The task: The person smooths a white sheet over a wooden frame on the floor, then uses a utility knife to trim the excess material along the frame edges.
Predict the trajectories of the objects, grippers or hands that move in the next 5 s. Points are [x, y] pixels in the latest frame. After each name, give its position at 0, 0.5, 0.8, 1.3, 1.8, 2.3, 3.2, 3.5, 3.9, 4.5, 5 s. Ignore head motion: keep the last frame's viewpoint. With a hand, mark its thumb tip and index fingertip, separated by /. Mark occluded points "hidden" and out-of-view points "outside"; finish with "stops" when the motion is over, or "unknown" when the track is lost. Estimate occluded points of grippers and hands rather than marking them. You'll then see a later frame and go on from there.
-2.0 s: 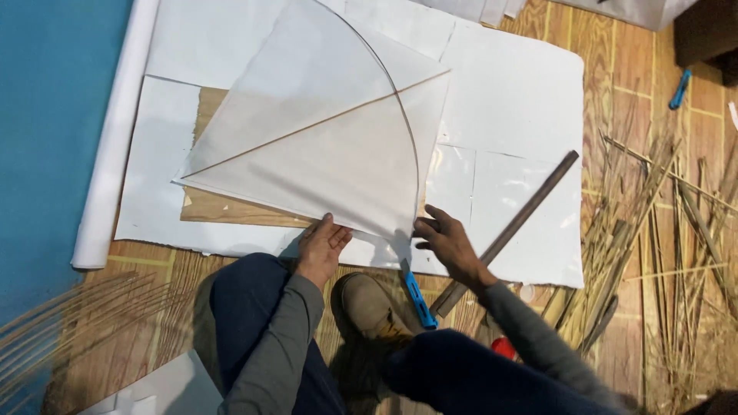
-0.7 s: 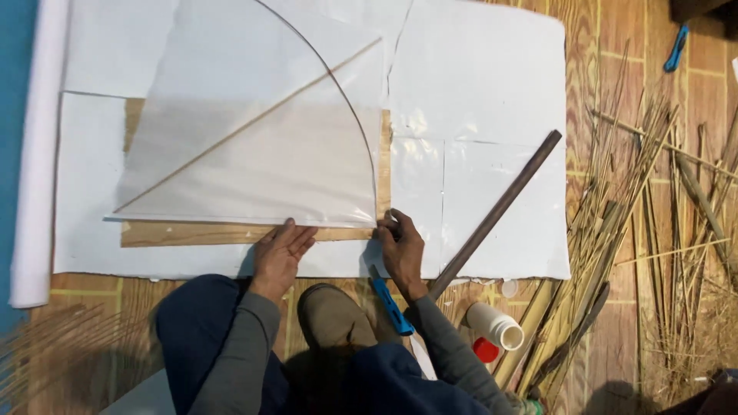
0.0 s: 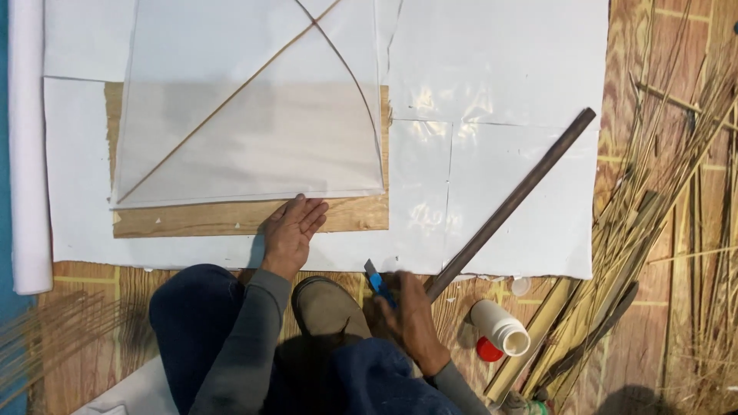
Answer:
white translucent kite with bamboo frame: [248, 81] [249, 76] [245, 76] [237, 92] stops
blue utility knife: [381, 288] [398, 280] [387, 282] [377, 248] [388, 242] [372, 232] [362, 229] [361, 231] [368, 236] [367, 236] [385, 231]
left hand: [303, 199]/[308, 199] [297, 195]/[299, 197] [271, 185]/[275, 191] [284, 197]/[299, 207] [382, 176]/[381, 174] [380, 183]/[377, 175] [376, 183]/[377, 175] [377, 182]/[377, 175] stops
right hand: [377, 298]/[386, 286] [394, 296]/[402, 266] [379, 275]/[391, 249] [379, 240]/[391, 221] [396, 228]/[376, 226] [374, 221]/[390, 213] [365, 217]/[374, 215] [361, 221]/[372, 219] [370, 226]/[378, 225] [368, 222]/[378, 221] [384, 222]/[394, 219]

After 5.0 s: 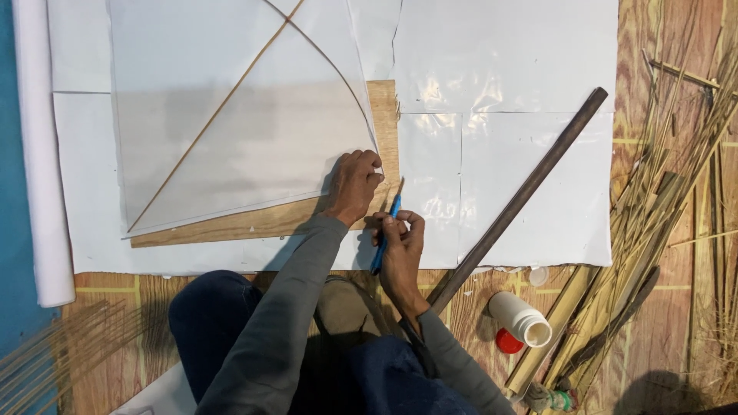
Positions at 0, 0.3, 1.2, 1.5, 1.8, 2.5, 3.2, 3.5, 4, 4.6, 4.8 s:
white translucent kite with bamboo frame: [235, 88] [234, 89] [231, 91] [229, 92] [229, 91] [219, 89] [223, 90] [230, 91] stops
blue utility knife: [387, 226] [378, 233] [435, 206] [448, 214] stops
left hand: [378, 171]/[377, 168] [379, 179]/[377, 168] [342, 196]/[343, 187] [332, 212]/[330, 186] [335, 211]/[321, 186] [329, 210]/[316, 186] [331, 203]/[335, 184] [331, 204]/[337, 197] [334, 197]/[335, 194] stops
right hand: [386, 217]/[396, 214] [376, 220]/[382, 218] [434, 217]/[437, 200] [388, 196]/[396, 174] [379, 192]/[390, 172] [365, 187]/[380, 173] [369, 186]/[388, 170] [378, 184]/[394, 169] [376, 198]/[384, 164] [385, 191]/[371, 172] [387, 184]/[381, 160]

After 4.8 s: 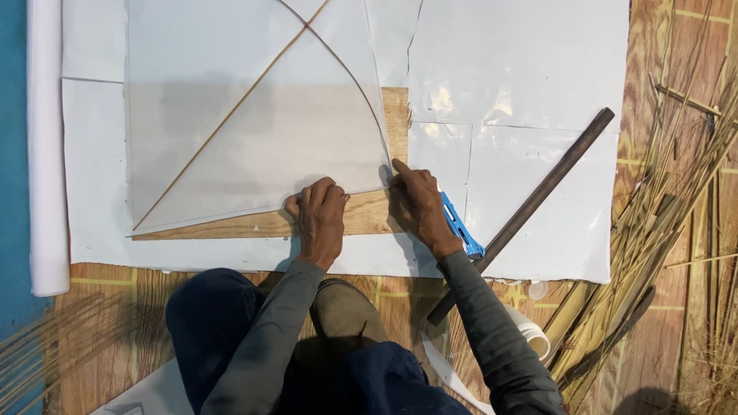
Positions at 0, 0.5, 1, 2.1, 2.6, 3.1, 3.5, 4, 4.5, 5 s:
white translucent kite with bamboo frame: [250, 90] [247, 90] [255, 82] [253, 83] [256, 82] [271, 80] [270, 82] [269, 82] [270, 83] [294, 66]
left hand: [346, 195]/[343, 200] [346, 190]/[341, 198] [359, 173]/[355, 183] [307, 184]/[300, 193] [308, 183]/[303, 193] [345, 161]/[337, 172] [296, 186]/[288, 198] [284, 190]/[273, 200] [289, 187]/[280, 198] [315, 187]/[305, 199]
right hand: [398, 189]/[394, 164] [408, 184]/[423, 157] [373, 207]/[381, 171] [370, 203]/[388, 164] [371, 195]/[392, 156] [346, 200]/[353, 161] [344, 200]/[352, 161] [294, 220]/[298, 178] [375, 176]/[393, 136] [332, 204]/[333, 166]

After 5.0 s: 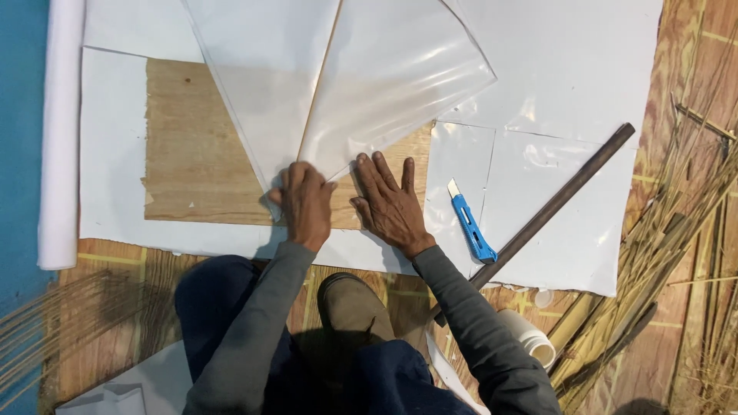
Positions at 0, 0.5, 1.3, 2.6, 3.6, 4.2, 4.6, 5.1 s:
white translucent kite with bamboo frame: [325, 55] [324, 58] [324, 60] [322, 63] [327, 55] [310, 58] [310, 66] [310, 66]
left hand: [334, 181]/[323, 191] [293, 204]/[283, 215] [274, 203]/[279, 206] [272, 209]/[259, 198] [284, 205]/[257, 189] [219, 193]/[198, 175] [345, 216]/[323, 180] [331, 217]/[307, 183]
right hand: [351, 199]/[355, 160] [351, 199]/[355, 161] [316, 222]/[320, 178] [350, 196]/[357, 148] [324, 225]/[321, 183] [360, 216]/[363, 174] [363, 209]/[372, 167] [455, 157]/[485, 126]

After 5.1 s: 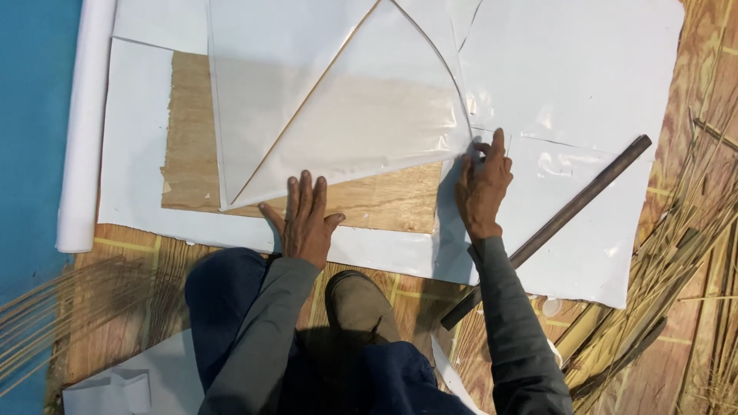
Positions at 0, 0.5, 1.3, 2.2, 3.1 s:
white translucent kite with bamboo frame: [330, 65] [302, 60] [302, 58] [302, 62] [306, 105]
left hand: [342, 214]/[320, 180] [351, 213]/[333, 178] [348, 197]/[340, 170] [344, 189]/[362, 182] [370, 225]/[381, 219]
right hand: [469, 160]/[501, 131] [435, 176]/[459, 146] [429, 211]/[449, 176] [518, 362]/[533, 364] [493, 306]/[504, 290]

